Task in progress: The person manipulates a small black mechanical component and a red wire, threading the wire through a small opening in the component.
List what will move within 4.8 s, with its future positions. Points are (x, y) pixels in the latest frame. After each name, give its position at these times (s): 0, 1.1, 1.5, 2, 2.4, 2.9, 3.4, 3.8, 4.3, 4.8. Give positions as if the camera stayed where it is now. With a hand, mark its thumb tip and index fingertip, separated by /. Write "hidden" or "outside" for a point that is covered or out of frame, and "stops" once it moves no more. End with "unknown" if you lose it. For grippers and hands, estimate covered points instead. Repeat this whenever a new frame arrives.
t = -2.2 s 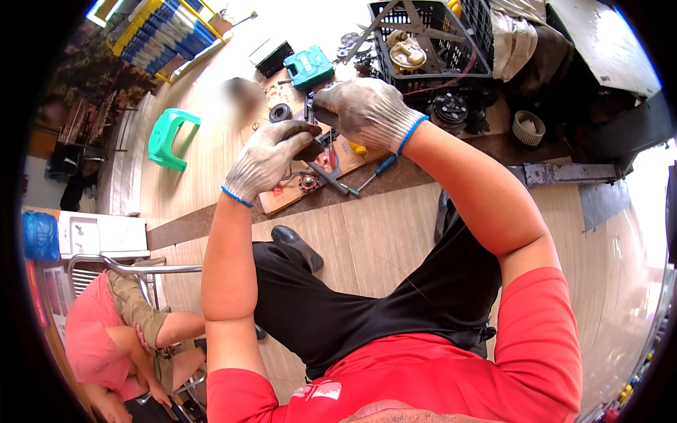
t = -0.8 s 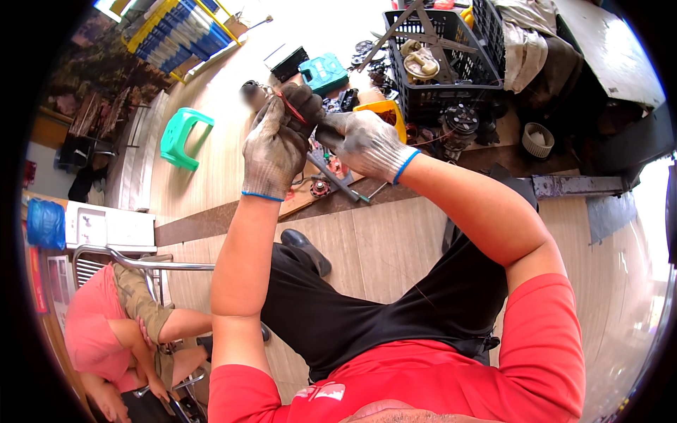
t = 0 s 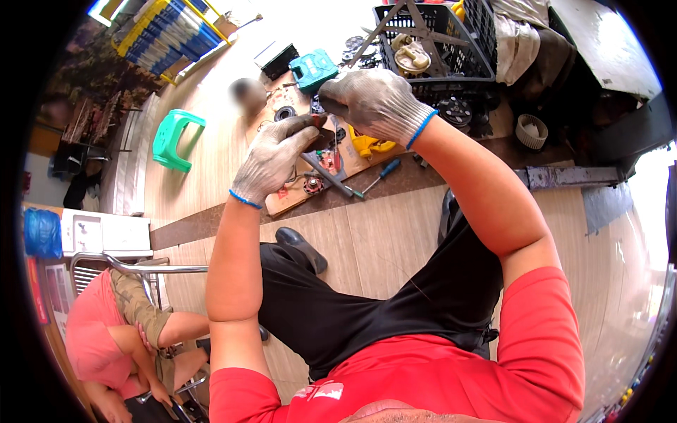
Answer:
small bundle of red copper wire: (318, 119) (276, 102) (282, 108) (303, 115) (311, 104) (310, 101) (312, 101) (316, 101) (317, 95) (318, 90)
left hand: (311, 128)/(322, 123) (244, 96)/(268, 89) (254, 99)/(277, 98) (291, 112)/(307, 119) (302, 102)/(313, 108) (298, 100)/(308, 98) (306, 109)/(310, 84) (311, 106)/(295, 76) (316, 109)/(312, 95) (317, 108)/(323, 106)
right hand: (328, 101)/(329, 96) (308, 134)/(313, 129) (316, 139)/(317, 117) (307, 131)/(311, 120) (314, 114)/(325, 112) (317, 111)/(322, 105) (319, 113)/(328, 112) (326, 104)/(329, 105) (328, 102)/(325, 105) (329, 93)/(328, 98)

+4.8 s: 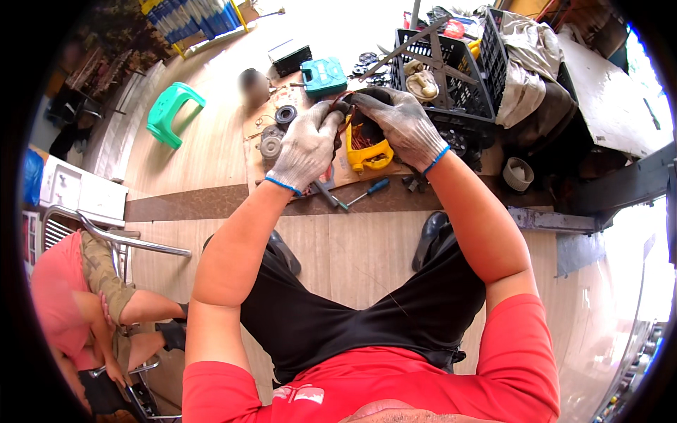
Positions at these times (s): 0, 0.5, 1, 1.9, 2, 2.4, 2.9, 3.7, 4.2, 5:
small bundle of red copper wire: (343, 97) (353, 100) (348, 100) (354, 121) (352, 126) (354, 120) (354, 113) (361, 120) (359, 117) (363, 100)
left hand: (337, 114)/(342, 113) (350, 115)/(348, 108) (343, 115)/(350, 121) (347, 126)/(356, 133) (345, 123)/(359, 133) (355, 128)/(361, 138) (354, 129)/(354, 127) (356, 133)/(369, 145) (356, 137)/(363, 151) (347, 112)/(361, 127)
right hand: (354, 103)/(349, 106) (364, 104)/(352, 97) (358, 93)/(348, 100) (351, 102)/(346, 110) (350, 107)/(347, 112) (350, 104)/(346, 106) (352, 95)/(348, 102) (361, 101)/(354, 109) (360, 95)/(357, 96) (368, 79)/(361, 86)

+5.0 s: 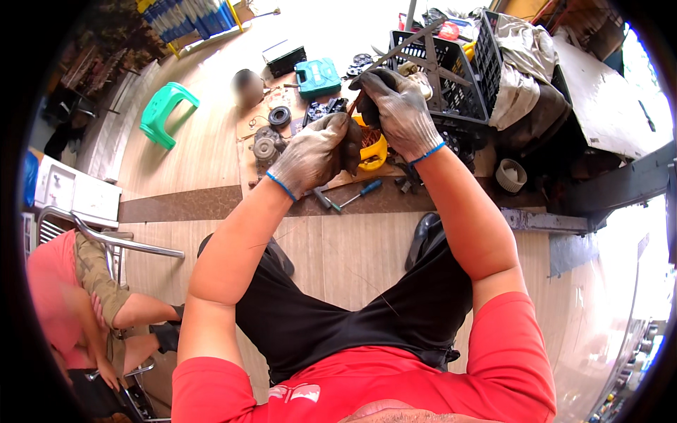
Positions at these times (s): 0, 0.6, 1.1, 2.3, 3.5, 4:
small bundle of red copper wire: (355, 103) (352, 113) (355, 117) (355, 121) (346, 99) (358, 114)
left hand: (340, 115)/(354, 130) (336, 113)/(338, 114) (351, 134)/(336, 141) (349, 129)/(347, 155) (345, 125)/(348, 150) (351, 130)/(359, 156)
right hand: (361, 82)/(354, 89) (357, 87)/(353, 97) (351, 94)/(353, 96) (356, 88)/(349, 101) (371, 106)/(365, 83) (366, 84)/(356, 98)

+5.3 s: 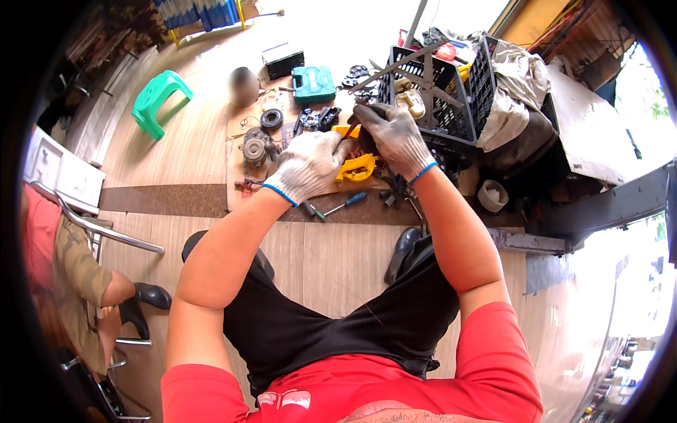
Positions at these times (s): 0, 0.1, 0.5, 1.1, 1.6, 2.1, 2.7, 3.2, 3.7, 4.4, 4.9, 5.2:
small bundle of red copper wire: (350, 129) (356, 130) (357, 129) (354, 125) (353, 127) (360, 121) (356, 122) (358, 131) (359, 126) (359, 110) (354, 119) (354, 125)
left hand: (349, 143)/(338, 150) (350, 145)/(339, 149) (329, 118)/(347, 140) (349, 122)/(349, 134) (343, 133)/(352, 151) (352, 132)/(346, 146) (350, 129)/(340, 150) (333, 119)/(360, 147) (352, 136)/(367, 152) (347, 133)/(342, 132) (345, 137)/(338, 136) (350, 139)/(343, 141)
right hand: (357, 110)/(354, 119) (360, 111)/(359, 119) (358, 110)/(354, 118) (358, 116)/(354, 113) (360, 103)/(359, 109) (365, 101)/(365, 106) (358, 105)/(359, 108) (368, 102)/(360, 110) (364, 103)/(356, 115) (350, 114)/(346, 120) (362, 111)/(353, 105) (363, 105)/(354, 109)

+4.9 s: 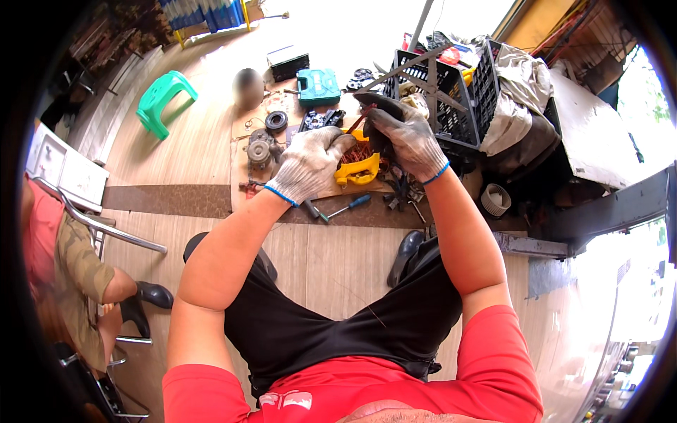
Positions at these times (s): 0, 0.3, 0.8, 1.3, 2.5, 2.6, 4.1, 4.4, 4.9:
small bundle of red copper wire: (358, 122) (357, 127) (358, 116) (367, 125) (358, 124) (357, 124) (359, 116) (339, 113) (337, 122)
left hand: (348, 139)/(342, 138) (353, 141)/(346, 143) (348, 135)/(344, 138) (361, 141)/(355, 148) (350, 138)/(341, 140) (350, 138)/(341, 140) (355, 134)/(364, 102) (351, 121)/(356, 107) (334, 131)/(332, 134)
right hand: (366, 113)/(357, 107) (366, 107)/(357, 112) (372, 107)/(362, 102) (379, 99)/(367, 104) (368, 112)/(364, 108) (369, 112)/(365, 108) (378, 100)/(369, 103) (355, 118)/(339, 120) (359, 122)/(351, 114)

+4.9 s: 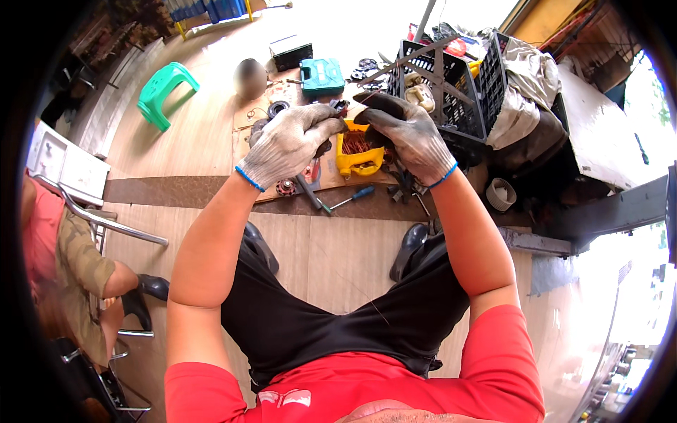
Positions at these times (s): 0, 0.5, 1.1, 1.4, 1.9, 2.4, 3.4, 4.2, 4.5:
small bundle of red copper wire: (342, 112) (353, 126) (346, 106) (350, 126) (348, 107) (350, 118) (352, 124) (356, 125) (359, 129)
left hand: (339, 122)/(337, 125) (346, 135)/(345, 134) (342, 121)/(346, 122) (345, 135)/(345, 132) (344, 121)/(348, 123) (348, 125)/(343, 130) (352, 126)/(359, 150) (346, 128)/(358, 158) (348, 134)/(357, 164)
right hand: (366, 113)/(357, 105) (365, 106)/(356, 106) (361, 108)/(363, 101) (358, 118)/(359, 111) (361, 105)/(354, 109) (359, 119)/(364, 114) (354, 126)/(345, 117) (355, 128)/(339, 118) (354, 138)/(344, 126)

